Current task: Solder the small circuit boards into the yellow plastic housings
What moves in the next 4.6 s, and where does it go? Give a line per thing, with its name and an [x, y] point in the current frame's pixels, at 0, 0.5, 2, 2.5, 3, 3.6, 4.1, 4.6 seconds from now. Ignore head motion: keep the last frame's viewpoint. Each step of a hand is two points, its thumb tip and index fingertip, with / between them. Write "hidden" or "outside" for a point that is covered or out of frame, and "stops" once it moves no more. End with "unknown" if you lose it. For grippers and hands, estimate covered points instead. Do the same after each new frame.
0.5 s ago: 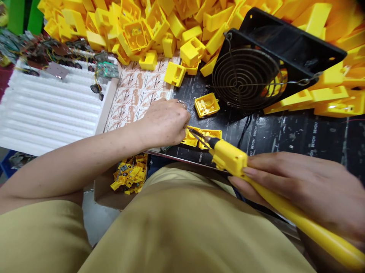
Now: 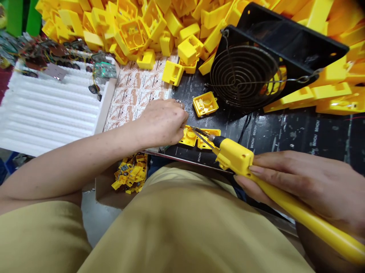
yellow soldering gun: [236, 158] [276, 151] [215, 120] [193, 117] [197, 110] hidden hidden [229, 160]
yellow plastic housing: [209, 139] [209, 139] [196, 139] [190, 138] [196, 135] [204, 138] stops
small green circuit boards with wires: [104, 70] [104, 70] [104, 70] [53, 24] [110, 82] [156, 128] [157, 125] hidden
left hand: [177, 127]/[176, 128] [170, 109]/[169, 111] [153, 118]/[159, 97] [53, 20]/[52, 18] [138, 111]/[136, 114] [164, 129]/[162, 122] [167, 132]/[170, 132] [172, 137]/[172, 140]
right hand: [240, 174]/[245, 175] [250, 189]/[262, 147] [201, 148]/[195, 138] [180, 146]/[175, 135] [184, 142]/[179, 128] unknown

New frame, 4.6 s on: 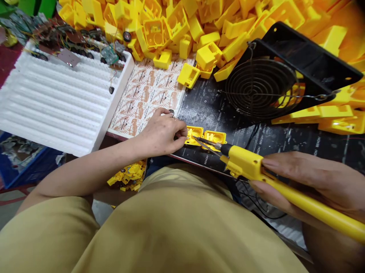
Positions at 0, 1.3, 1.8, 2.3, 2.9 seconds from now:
yellow soldering gun: [245, 164] [260, 150] [245, 148] [248, 152] [252, 156]
small green circuit boards with wires: hidden [178, 126] [168, 129] hidden hidden
left hand: [182, 136]/[182, 140] [184, 134]/[185, 124] [181, 126]/[177, 129] [182, 131]/[180, 133] [183, 132]/[182, 135]
right hand: [252, 178]/[258, 165] [260, 176]/[271, 148] [249, 162]/[270, 131] unknown

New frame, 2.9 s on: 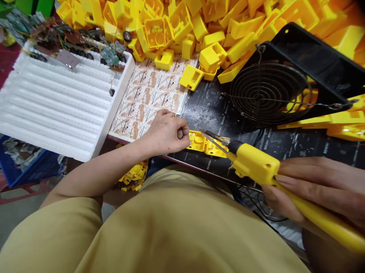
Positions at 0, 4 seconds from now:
yellow soldering gun: [257, 165] [246, 167]
yellow plastic housing: [217, 146] [195, 137]
left hand: [184, 137]/[183, 139] [186, 128]/[184, 130]

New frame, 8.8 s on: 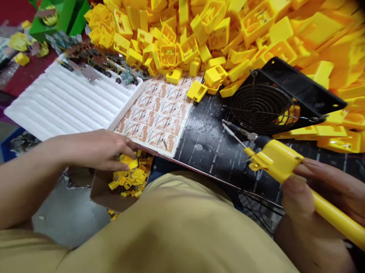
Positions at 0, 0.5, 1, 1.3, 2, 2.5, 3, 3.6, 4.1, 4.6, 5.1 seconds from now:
yellow soldering gun: hidden hidden [280, 131] [216, 126] [240, 132] [215, 131] [219, 132] [221, 129] stops
yellow plastic housing: [197, 92] [197, 118] [197, 149] [199, 147] [218, 150] [216, 154] [223, 153] [223, 154] [219, 156] stops
yellow plastic housing: [216, 76] [220, 67] [195, 133] [181, 117] [196, 143] stops
yellow plastic housing: [213, 89] [221, 82] [196, 108] [171, 135] [172, 133] [173, 132] [174, 137] [183, 139] stops
bunch of green circuit boards: [128, 77] [128, 77] [128, 77] [128, 77] [128, 77] [128, 77] [128, 77] [125, 70] [123, 65] [161, 89] [172, 95]

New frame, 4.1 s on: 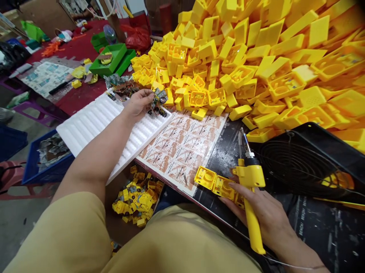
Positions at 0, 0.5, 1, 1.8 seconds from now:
yellow soldering gun: [250, 177] [249, 175] [252, 178] [272, 179]
bunch of green circuit boards: [158, 101] [188, 125] [198, 131] [198, 131]
small green circuit board: hidden hidden [161, 110] [227, 187]
left hand: [156, 94]/[152, 93] [191, 113]/[191, 111] [169, 101]/[164, 104] [220, 187]/[210, 182]
right hand: [227, 196]/[230, 185] [227, 195]/[229, 183] [225, 196]/[231, 185] [230, 199]/[255, 193]

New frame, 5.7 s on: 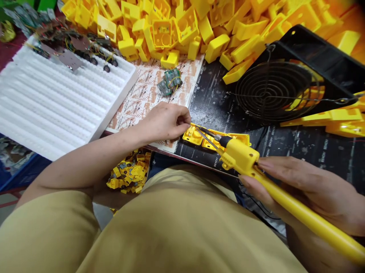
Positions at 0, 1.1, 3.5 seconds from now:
yellow soldering gun: [241, 158] [273, 143] [325, 147]
yellow plastic housing: [214, 140] [214, 140] [200, 131]
right hand: [245, 176]/[255, 167] [259, 179]/[297, 134] outside/[356, 127]

